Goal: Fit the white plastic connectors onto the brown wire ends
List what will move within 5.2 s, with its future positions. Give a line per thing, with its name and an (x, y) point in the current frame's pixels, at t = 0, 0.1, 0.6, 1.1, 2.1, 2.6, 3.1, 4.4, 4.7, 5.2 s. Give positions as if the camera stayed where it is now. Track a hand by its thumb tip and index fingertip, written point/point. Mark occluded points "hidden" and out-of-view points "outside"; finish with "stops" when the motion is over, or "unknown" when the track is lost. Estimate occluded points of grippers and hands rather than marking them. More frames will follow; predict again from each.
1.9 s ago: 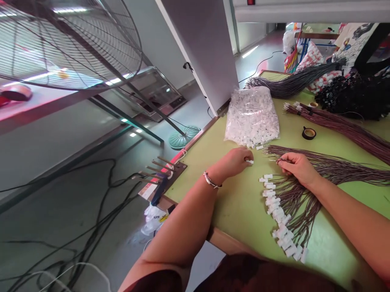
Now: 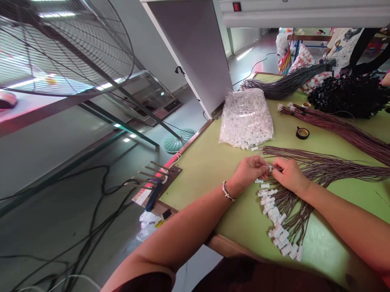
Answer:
left hand: (273, 168)/(267, 169) (273, 167)/(267, 168) (269, 167)/(269, 166) (273, 165)/(269, 163) (275, 165)/(268, 167) (271, 157)/(266, 163) (273, 165)/(269, 163) (274, 166)/(268, 165) (271, 169)/(270, 165) (275, 169)/(270, 167)
right hand: (275, 170)/(275, 173) (275, 169)/(275, 172) (276, 165)/(276, 169) (276, 164)/(277, 168) (273, 167)/(274, 171) (276, 165)/(272, 166) (276, 165)/(280, 170) stops

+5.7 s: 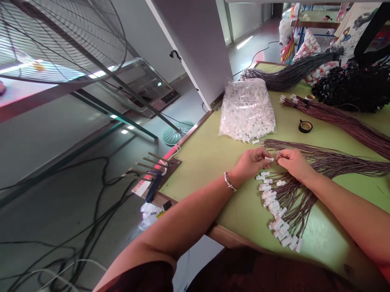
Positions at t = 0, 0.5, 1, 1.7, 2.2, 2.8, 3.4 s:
white plastic connector: (270, 159) (271, 161) (262, 164) (262, 164) hidden hidden hidden
white plastic connector: hidden hidden hidden (251, 142) (265, 156) (271, 161) (266, 164)
brown wire lead: (279, 157) (280, 158) (274, 167) (274, 167) hidden hidden hidden
brown wire lead: hidden hidden (280, 148) (279, 152) (276, 156) (278, 160) (275, 163)
left hand: (274, 161)/(271, 160) (273, 163)/(273, 163) (260, 151)/(261, 153) (255, 148)/(258, 144) (267, 152)/(263, 154) (277, 162)/(271, 162) (270, 167)/(266, 166)
right hand: (278, 161)/(281, 165) (277, 161)/(280, 165) (276, 153)/(276, 149) (276, 156)/(277, 160) (277, 158)/(278, 163) (276, 161)/(279, 165) (276, 156)/(280, 162)

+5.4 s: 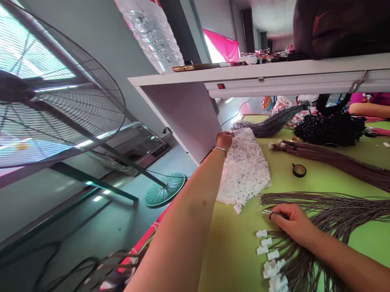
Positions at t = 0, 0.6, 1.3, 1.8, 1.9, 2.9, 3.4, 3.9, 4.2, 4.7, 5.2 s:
white plastic connector: hidden hidden (224, 209) (253, 205) (261, 206) (275, 220) (276, 222) hidden hidden hidden hidden
white plastic connector: hidden hidden hidden hidden hidden (232, 223) (232, 223) (232, 223) (233, 223) (250, 219) (268, 218)
brown wire lead: (277, 213) (278, 209) (281, 210) (284, 208) (285, 207) (283, 216) (284, 218) hidden hidden hidden hidden
brown wire lead: hidden hidden hidden hidden hidden hidden hidden (285, 207) (279, 213) (283, 215) (280, 216)
right hand: (271, 218)/(274, 227) (274, 216)/(272, 214) (278, 214)/(279, 216) (281, 212)/(281, 215) (281, 211)/(282, 214) (280, 221)/(279, 225) (282, 222)/(284, 229) (280, 212)/(280, 212) (278, 217)/(276, 216) (281, 220)/(280, 223) (282, 220)/(282, 224)

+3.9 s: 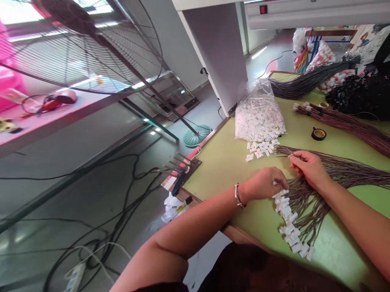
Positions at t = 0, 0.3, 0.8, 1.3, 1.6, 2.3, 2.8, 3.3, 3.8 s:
white plastic connector: (249, 157) (249, 158) (264, 156) (278, 160) (277, 161) (282, 166) (282, 168) (275, 179) (273, 175)
brown wire lead: (294, 156) (288, 159) (291, 161) (289, 162) (288, 161) (289, 165) (289, 168) (285, 181) hidden
right hand: (290, 158)/(289, 160) (287, 161)/(285, 162) (288, 164)/(287, 167) (289, 164)/(288, 167) (290, 164)/(289, 168) (287, 168)/(287, 172) (287, 169)/(288, 175) (284, 159)/(282, 160) (280, 160)/(280, 159)

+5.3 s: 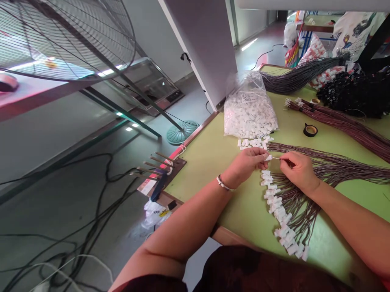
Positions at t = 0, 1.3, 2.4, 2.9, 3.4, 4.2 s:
white plastic connector: (269, 157) (273, 163) (275, 164) (276, 163) (277, 161) (279, 164)
left hand: (270, 156)/(268, 158) (274, 165)/(273, 164) (274, 165)/(275, 167) (272, 163)/(275, 167) (277, 162)/(278, 162) (277, 164)/(278, 167)

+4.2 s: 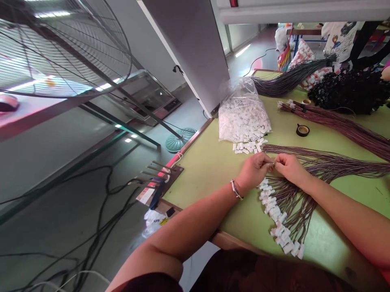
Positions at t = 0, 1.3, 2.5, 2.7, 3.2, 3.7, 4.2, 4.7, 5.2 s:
left hand: (270, 164)/(271, 167) (267, 161)/(267, 159) (274, 164)/(272, 164) (274, 164)/(270, 164) (270, 163)/(271, 164) (272, 160)/(272, 151) (276, 165)/(271, 165) (275, 165)/(275, 167) (272, 170)/(274, 172)

